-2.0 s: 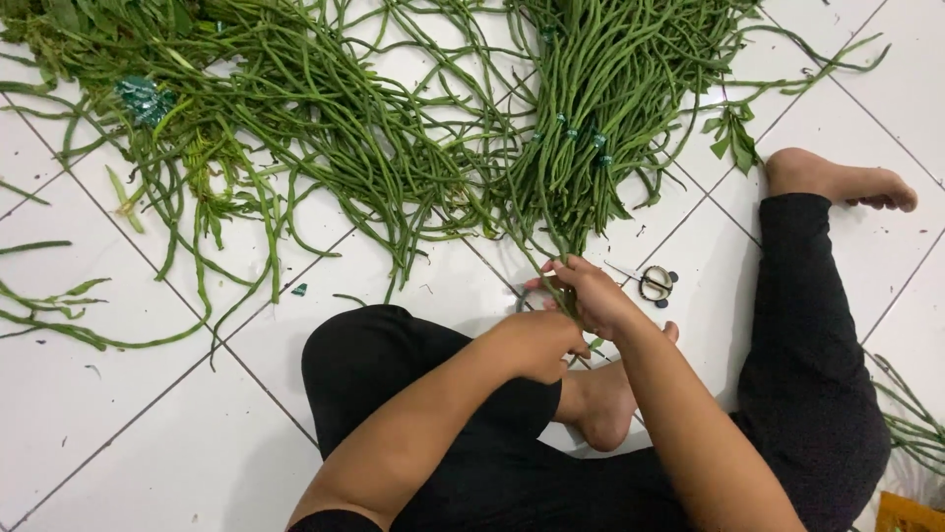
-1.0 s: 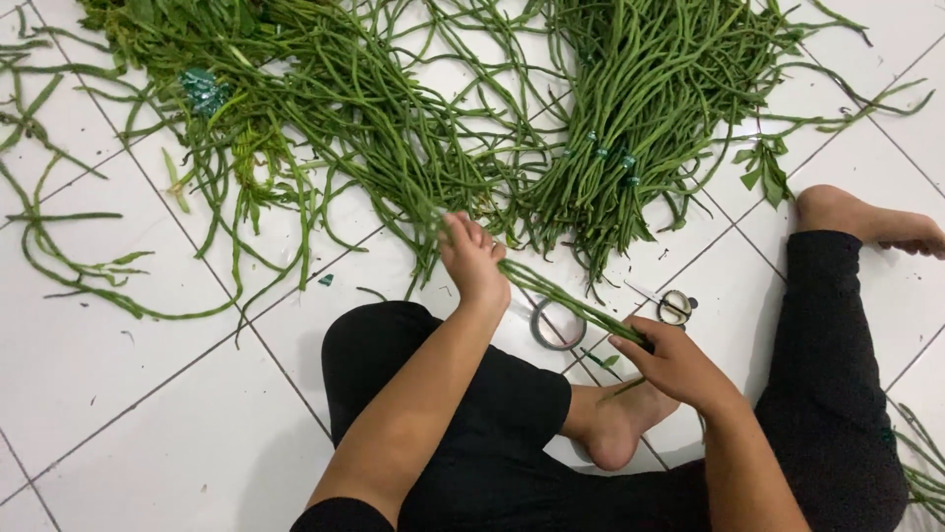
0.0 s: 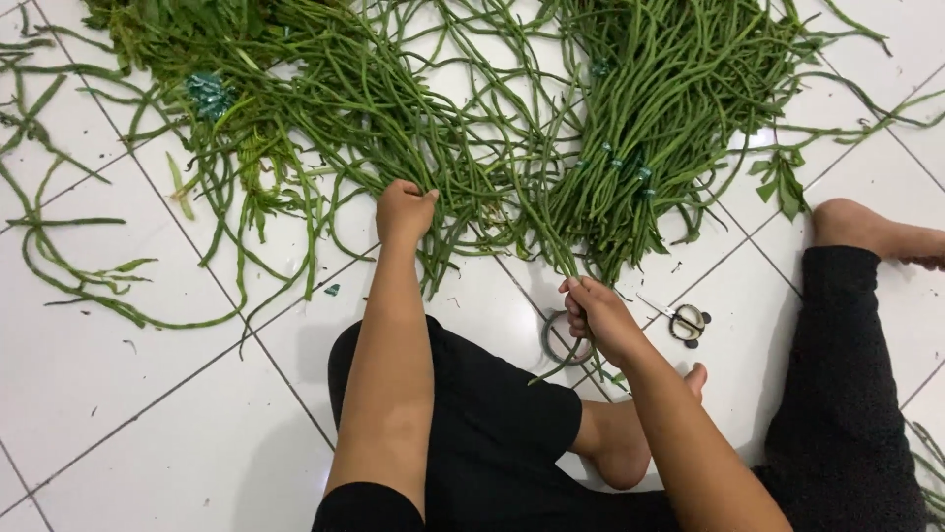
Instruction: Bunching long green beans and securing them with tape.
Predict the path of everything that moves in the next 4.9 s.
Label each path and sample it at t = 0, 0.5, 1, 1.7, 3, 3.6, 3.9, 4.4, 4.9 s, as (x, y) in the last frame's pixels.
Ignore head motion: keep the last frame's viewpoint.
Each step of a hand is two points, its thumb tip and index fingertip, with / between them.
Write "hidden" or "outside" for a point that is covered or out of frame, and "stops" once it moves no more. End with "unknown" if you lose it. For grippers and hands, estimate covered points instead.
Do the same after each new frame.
bunch of long green beans: (543, 225) (559, 231) (563, 234) (553, 239) (565, 236) (549, 221) (547, 219) (554, 228) (545, 215)
left hand: (432, 194)/(414, 194) (534, 232)/(517, 231) (588, 297)/(574, 289) (554, 231)/(551, 246) (593, 268)/(575, 284) (571, 235)/(564, 244) (581, 243)/(570, 245) (589, 251)/(587, 264) (555, 232)/(559, 247)
right hand: (573, 278)/(560, 293) (585, 270)/(571, 285) (593, 262)/(579, 270) (585, 276)/(565, 288) (584, 292)/(575, 281) (581, 326)/(582, 324) (576, 320)/(575, 319) (576, 304)/(574, 308) (589, 284)/(595, 263)

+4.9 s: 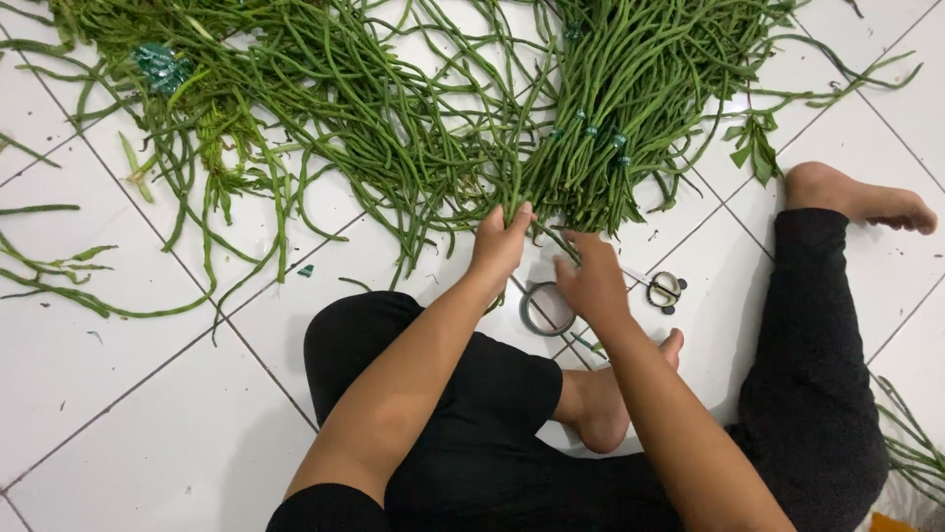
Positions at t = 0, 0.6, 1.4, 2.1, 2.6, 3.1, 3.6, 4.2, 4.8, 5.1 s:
bunch of long green beans: (512, 192) (516, 190) (522, 203) (546, 217) (501, 240) (524, 188) (519, 206) (531, 209) (507, 238) (489, 242)
left hand: (523, 208)/(528, 224) (520, 211)/(533, 241) (542, 212)/(553, 242) (571, 232)/(593, 241) (494, 196)/(499, 218) (476, 145)/(466, 137) (414, 179)/(408, 172) (535, 258)/(531, 230) (504, 192)/(509, 207) (450, 165)/(467, 172)
right hand: (561, 259)/(565, 237) (543, 257)/(541, 259) (552, 289)/(557, 296) (572, 268)/(552, 270) (572, 308)/(571, 321) (554, 266)/(558, 284) (542, 259)/(539, 275) (550, 255)/(538, 261) (540, 309)/(545, 321) (542, 311)/(544, 319)

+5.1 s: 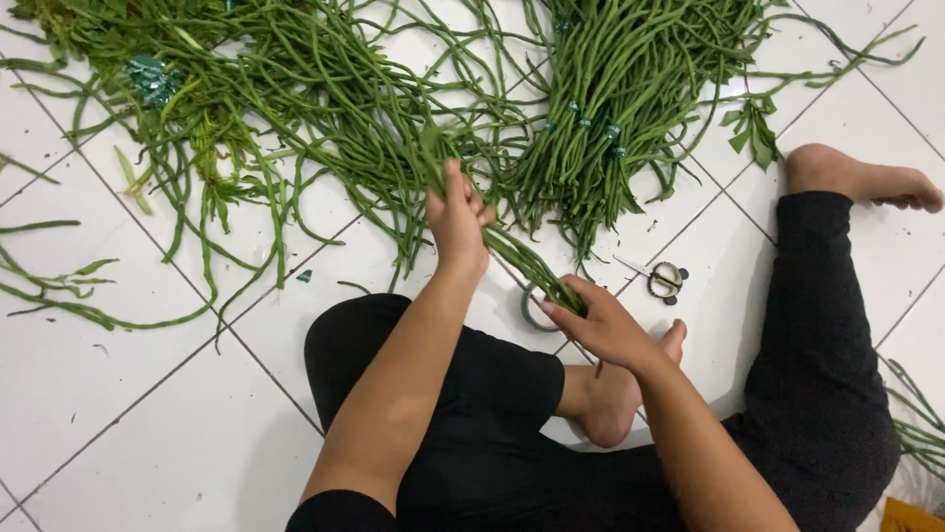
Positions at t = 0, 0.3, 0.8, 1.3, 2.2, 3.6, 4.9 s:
bunch of long green beans: (490, 236) (545, 150) (524, 169) (636, 224) (599, 187) (615, 196) (619, 206)
roll of green tape: (545, 306) (545, 306) (545, 306) (545, 306) (545, 306) (565, 285) (573, 289)
left hand: (450, 161)/(467, 168) (551, 161)/(512, 145) (543, 213)/(534, 219) (571, 292)/(568, 277) (535, 229)/(521, 208) (561, 254)/(562, 256) (557, 265)/(564, 260)
right hand: (546, 305)/(548, 312) (555, 242)/(547, 263) (541, 261)/(529, 245) (668, 131)/(637, 149) (595, 257)/(597, 254) (574, 288)/(581, 276) (575, 271)/(567, 270)

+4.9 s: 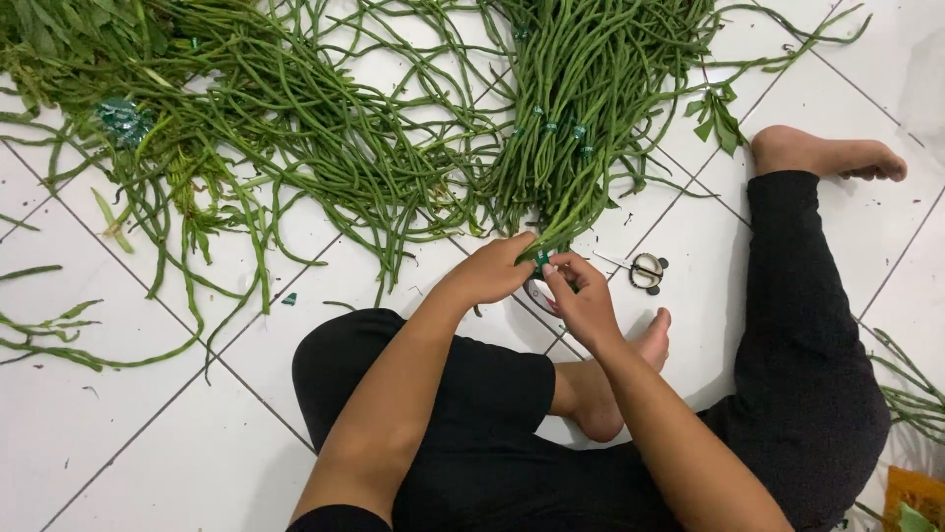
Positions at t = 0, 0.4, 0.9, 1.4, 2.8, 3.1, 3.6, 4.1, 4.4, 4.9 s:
bunch of long green beans: (583, 199) (586, 197) (585, 201) (580, 201) (565, 190) (577, 194) (581, 197) (585, 193) (585, 199) (590, 199)
roll of green tape: (545, 285) (540, 282) (539, 275) (538, 272) (514, 215) (534, 220) (549, 224) (563, 226) (554, 240) (555, 276)
left hand: (528, 263)/(536, 257) (528, 241)/(544, 257) (526, 245)/(535, 246) (525, 234)/(533, 248) (531, 253)/(534, 252) (527, 257)/(510, 243) (533, 248)/(525, 263) (537, 245)/(530, 270) (532, 237)/(534, 259) (542, 237)/(539, 252)
right hand: (547, 268)/(540, 267) (539, 260)/(533, 261) (542, 263)/(535, 261) (540, 259)/(540, 258) (531, 230)/(542, 205) (540, 225)/(546, 214) (558, 236)/(559, 227) (574, 225)/(570, 220) (558, 248)/(562, 243) (560, 302)/(569, 305)

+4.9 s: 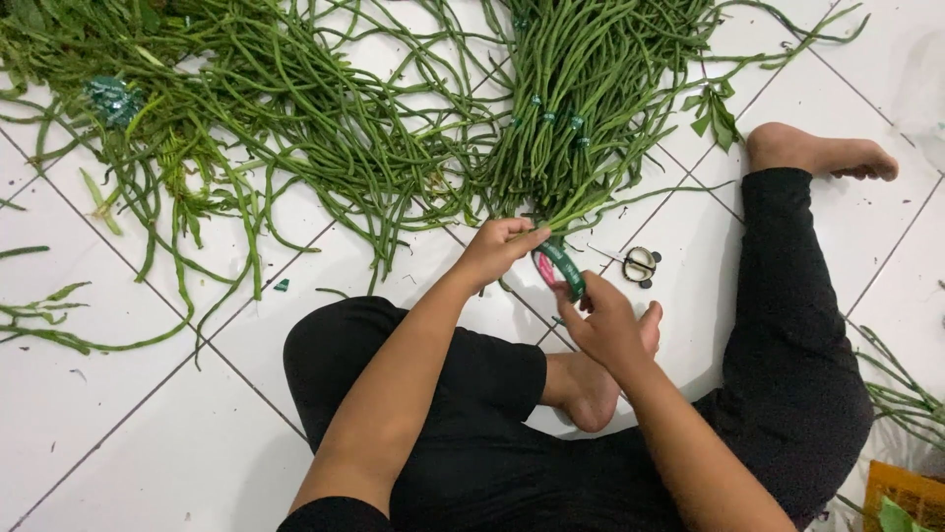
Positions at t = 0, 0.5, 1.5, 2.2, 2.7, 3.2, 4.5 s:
bunch of long green beans: (594, 195) (594, 207) (607, 205) (604, 213) (597, 211) (601, 213) (608, 230)
roll of green tape: (558, 270) (551, 273) (543, 267) (533, 295) (531, 298) (534, 302) (535, 325)
small scissors: (635, 265) (635, 265) (635, 265) (632, 263) (634, 275) (610, 302) (589, 285)
left hand: (544, 232)/(540, 247) (545, 251)/(539, 246) (539, 240)/(545, 232) (535, 250)/(529, 250) (532, 251)/(528, 259) (537, 254)/(532, 263) (542, 299)/(544, 284)
right hand: (561, 297)/(570, 301) (548, 283)/(546, 274) (541, 271)/(536, 268) (632, 278)/(634, 259) (631, 288)/(640, 277) (616, 320)/(615, 298) (591, 301)/(587, 288)

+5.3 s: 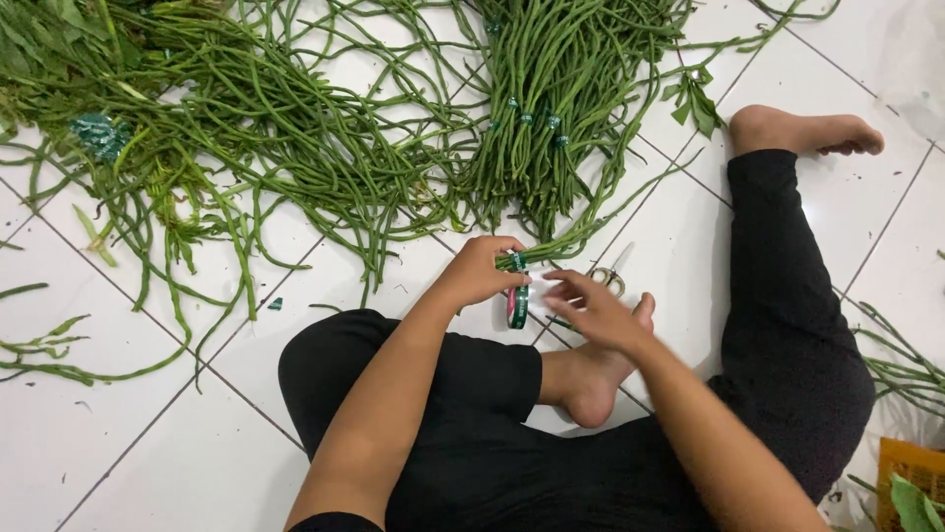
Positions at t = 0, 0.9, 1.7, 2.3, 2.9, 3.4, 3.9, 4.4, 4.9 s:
bunch of long green beans: (588, 222) (587, 224) (569, 228) (635, 256) (526, 92) stops
roll of green tape: (517, 301) (536, 309) (543, 323) stops
left hand: (520, 279)/(526, 260) (533, 279)/(538, 263) (535, 260)/(531, 266) (529, 343)/(545, 315) (504, 224)/(472, 174) (389, 181)/(369, 188) (344, 192)/(303, 183) (325, 185)/(320, 184) (430, 198)/(416, 181)
right hand: (551, 304)/(547, 276) (540, 280)/(533, 280) (561, 271)/(555, 264) (711, 188)/(697, 190) (583, 50)/(620, 39) (540, 293)/(540, 294) (466, 359)/(463, 353) (461, 352)/(459, 350) (470, 342)/(465, 341)

